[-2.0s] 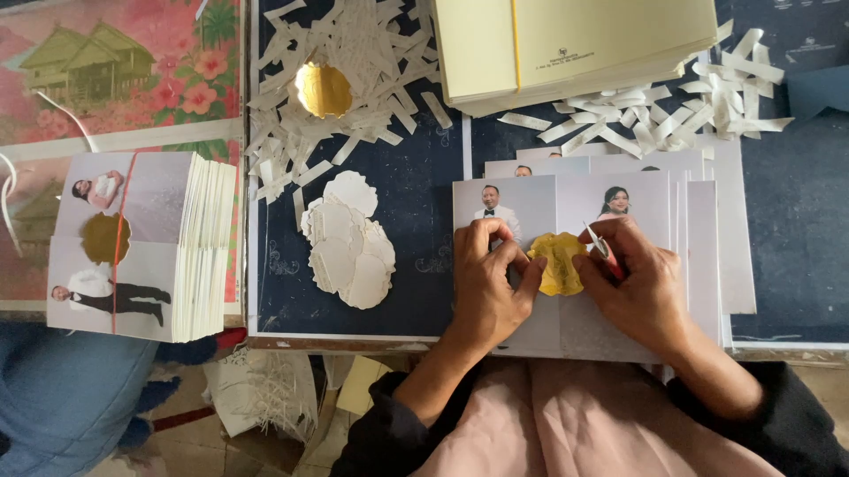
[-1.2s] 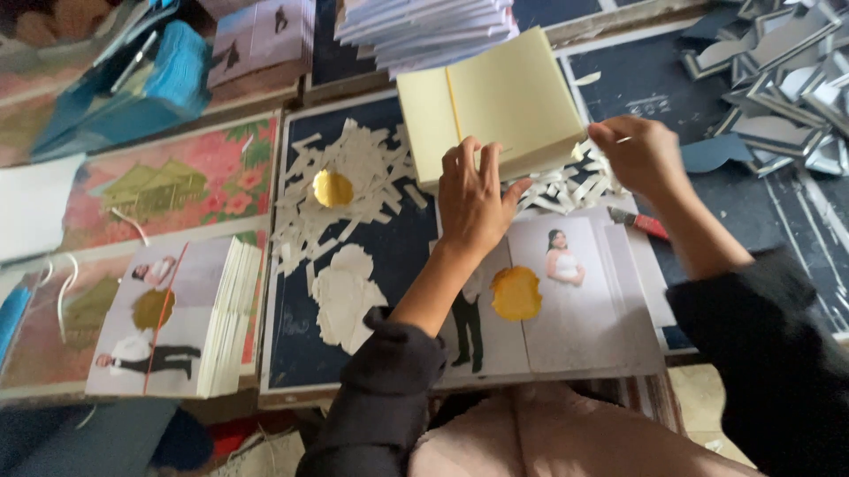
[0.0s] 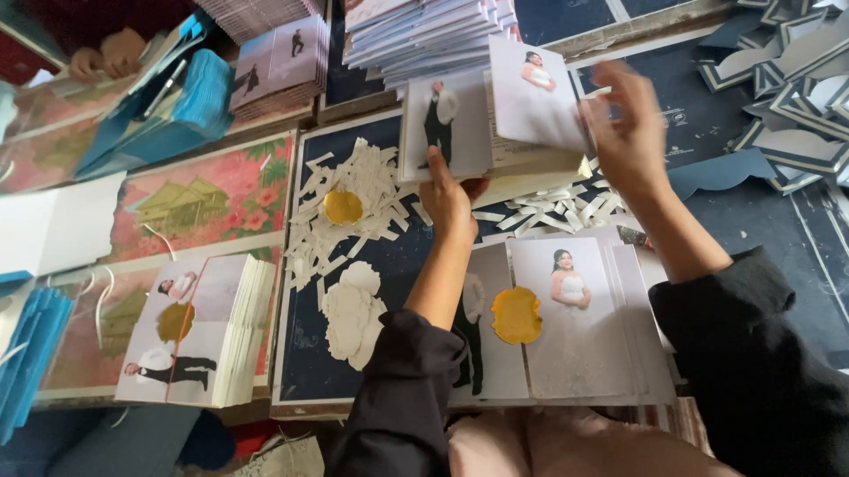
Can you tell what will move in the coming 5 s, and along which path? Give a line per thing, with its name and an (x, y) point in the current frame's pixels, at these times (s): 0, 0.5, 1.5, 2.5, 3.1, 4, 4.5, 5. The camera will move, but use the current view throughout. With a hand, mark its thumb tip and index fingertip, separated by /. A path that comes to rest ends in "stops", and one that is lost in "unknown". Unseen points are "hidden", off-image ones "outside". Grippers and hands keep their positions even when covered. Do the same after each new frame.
red utility knife: (637, 238) hidden hidden (510, 324) (570, 273) (557, 295) (503, 303) (656, 235)
thick stack of wedding cards: (494, 119) (462, 158) stops
wedding photo card: (494, 109) (499, 157) (524, 319) (517, 326) (536, 320) stops
gold scalloped seal: hidden hidden hidden (318, 316) (507, 286) (510, 290) (501, 292) (509, 293)
left hand: (431, 150)/(456, 156) (513, 355)/(490, 306) (527, 365)/(522, 324) (328, 336)/(319, 338) (479, 295)/(482, 291) (507, 300)/(508, 319) (489, 298)/(499, 326) (496, 303)/(507, 328)
right hand: (587, 103)/(595, 74) (565, 199)/(537, 151) unknown

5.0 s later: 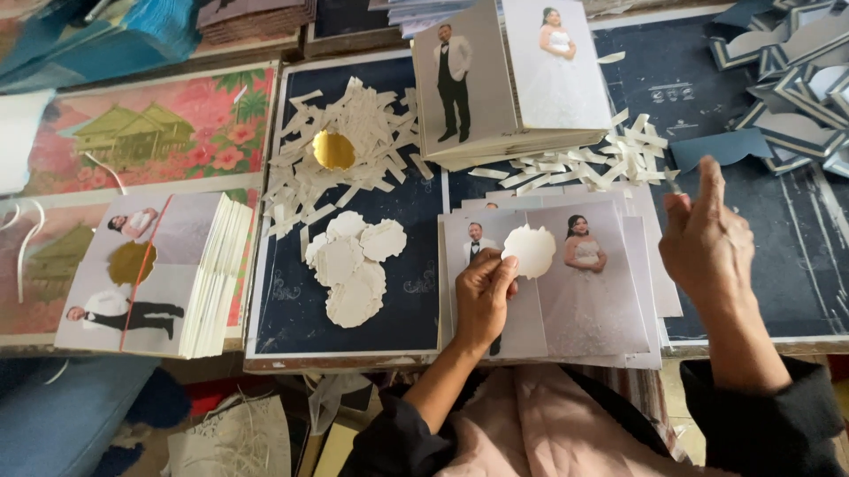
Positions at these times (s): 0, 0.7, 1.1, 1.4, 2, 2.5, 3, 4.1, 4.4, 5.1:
red utility knife: (679, 201) (558, 262) (608, 234) (584, 250) (577, 271) (541, 119) (538, 111) (563, 303) (555, 296) hidden
wedding photo card: hidden hidden hidden hidden hidden (510, 67) (518, 64) (529, 280) stops
gold scalloped seal: (528, 250) (540, 248) (553, 249) (534, 258) (534, 266) (533, 275) (533, 275) hidden hidden hidden
gold scalloped seal: hidden hidden hidden hidden hidden hidden hidden (400, 213) (423, 210) (519, 257)
left hand: (511, 260)/(518, 287) (538, 263)/(540, 251) (508, 258)/(508, 258) (521, 258)/(510, 269) (521, 264)/(504, 276) (520, 273)/(506, 263) (518, 280)/(511, 264) (398, 210)/(388, 222) (418, 217)/(417, 216) (520, 268)/(515, 271)
right hand: (669, 200)/(700, 168) (561, 258)/(561, 258) (568, 245)/(576, 229) (551, 262)/(558, 245) (550, 271)/(552, 256) (536, 121)/(552, 97) (552, 102)/(562, 92) (547, 324)/(529, 302) (555, 304)/(523, 277) (551, 259)/(532, 221)

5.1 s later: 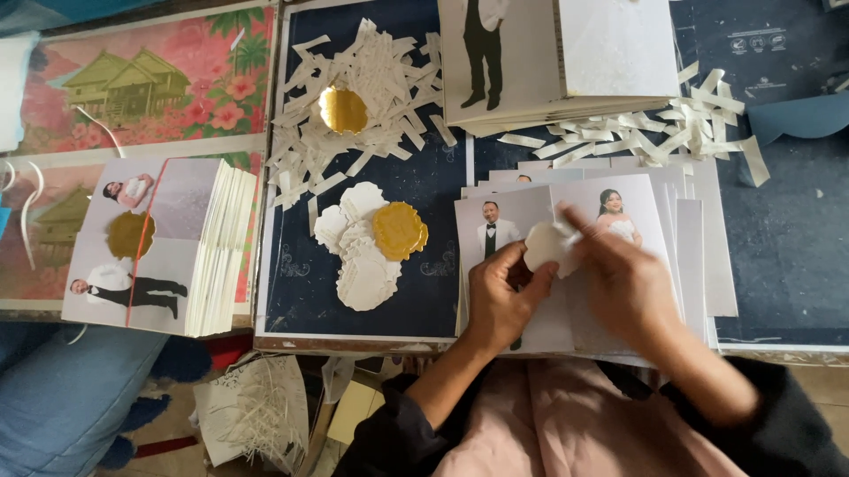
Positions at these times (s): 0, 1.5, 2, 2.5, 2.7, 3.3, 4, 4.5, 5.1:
red utility knife: hidden (632, 241) (616, 240) (598, 134) (589, 88) (579, 85) (605, 345) (616, 334) (639, 283)
wedding photo card: hidden hidden hidden hidden (554, 51) (551, 46) (584, 252) (587, 256) (576, 265)
gold scalloped seal: (552, 248) (571, 253) (560, 254) (558, 256) (558, 256) (558, 256) hidden hidden hidden
gold scalloped seal: (397, 229) (397, 229) (397, 229) (397, 229) (397, 229) (397, 229) (401, 238) (376, 214) (540, 246)
left hand: (553, 264)/(547, 266) (555, 249)/(536, 261) (545, 248)/(526, 264) (542, 257)/(521, 257) (538, 257)/(519, 258) (528, 271)/(511, 258) (395, 226)/(380, 216) (375, 210)/(370, 223) (547, 263)/(537, 244)
right hand: (590, 251)/(571, 206) (584, 252)/(596, 228) (577, 250)/(583, 226) (620, 150)/(647, 157) (601, 99)/(619, 88) (608, 78)/(629, 89) (596, 346)/(596, 337) (603, 347)/(600, 330) (647, 293)/(628, 279)

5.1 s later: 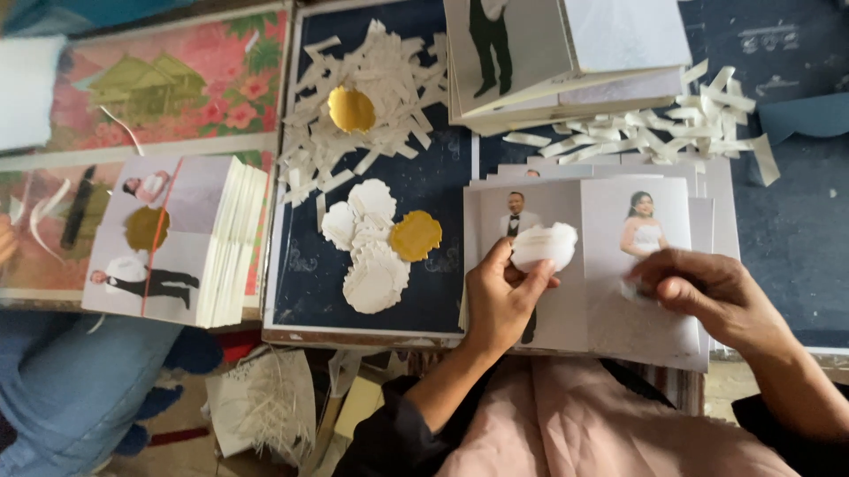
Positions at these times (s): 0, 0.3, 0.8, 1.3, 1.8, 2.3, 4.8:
red utility knife: (643, 285) (547, 261) (591, 247) (636, 233) (617, 263) (601, 260) hidden
gold scalloped seal: (544, 246) (539, 251) (537, 249) (590, 248) (577, 267) (574, 268) hidden
left hand: (550, 262)/(541, 244) (544, 267)/(543, 254) (528, 254)/(540, 254) (549, 247)/(548, 249) (559, 255)/(543, 271) (560, 263)/(539, 273) (544, 259)/(540, 259)
right hand: (651, 294)/(632, 280) (568, 283)/(548, 236) (634, 222)/(672, 170) (611, 246)/(622, 259) (599, 262)/(630, 284) (593, 267)/(628, 282) (610, 237)/(603, 230)

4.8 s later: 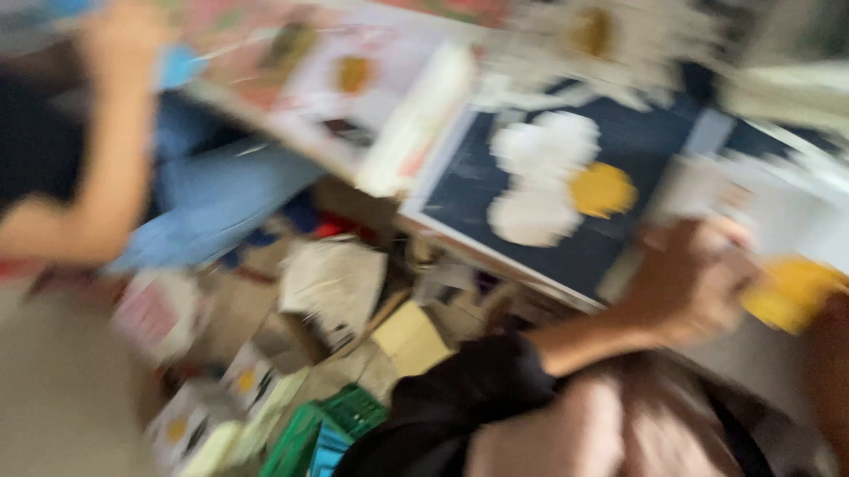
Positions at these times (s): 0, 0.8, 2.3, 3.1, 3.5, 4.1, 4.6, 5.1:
red utility knife: hidden (843, 310) (795, 411) outside (769, 281) (755, 302) outside outside
wedding photo card: hidden hidden outside outside outside outside (788, 298) (762, 303)
gold scalloped seal: (601, 189) (601, 189) (600, 193) (770, 240) (754, 271) (764, 274) outside outside
left hand: (759, 277)/(749, 276) (782, 284)/(746, 281) (606, 230)/(604, 170) (758, 262)/(733, 265) (730, 292)/(735, 280) (762, 299)/(775, 277) (815, 253)/(823, 173) (804, 247)/(788, 231)
right hand: (819, 294)/(814, 283) (823, 304)/(848, 307) (789, 396)/(810, 416) outside (789, 305)/(781, 248) (761, 314)/(784, 291) outside outside

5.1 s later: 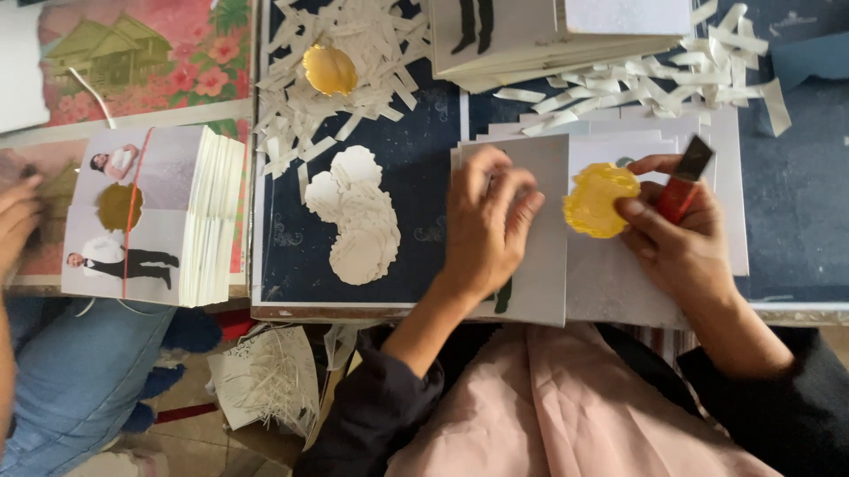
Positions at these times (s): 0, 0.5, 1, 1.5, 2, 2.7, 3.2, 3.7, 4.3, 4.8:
red utility knife: (682, 183) (616, 215) (607, 217) (767, 116) (595, 170) (579, 273) (580, 271) (601, 243) (638, 172) (670, 110)
wedding photo card: hidden hidden hidden hidden (559, 52) (568, 223) (571, 222) stops
gold scalloped seal: (601, 200) (569, 224) (564, 226) (564, 228) (564, 228) hidden hidden hidden hidden hidden
gold scalloped seal: hidden hidden hidden hidden hidden hidden (364, 208) (520, 197) (558, 220) (557, 209)
left hand: (534, 193)/(527, 180) (550, 218)/(529, 226) (547, 221)/(523, 237) (542, 222)/(544, 210) (548, 237)/(537, 211) (458, 240)/(440, 215) (379, 218)/(357, 201) (520, 222)/(498, 183) (546, 227)/(536, 255) (538, 212)/(526, 245)
right hand: (626, 203)/(636, 175) (589, 214)/(597, 197) (586, 217)/(594, 199) (730, 96)/(758, 62) (586, 164)/(601, 166) (566, 282)/(549, 236) (567, 280)/(553, 235) (598, 259)/(575, 204) (658, 148)/(678, 92) (647, 124)/(658, 142)

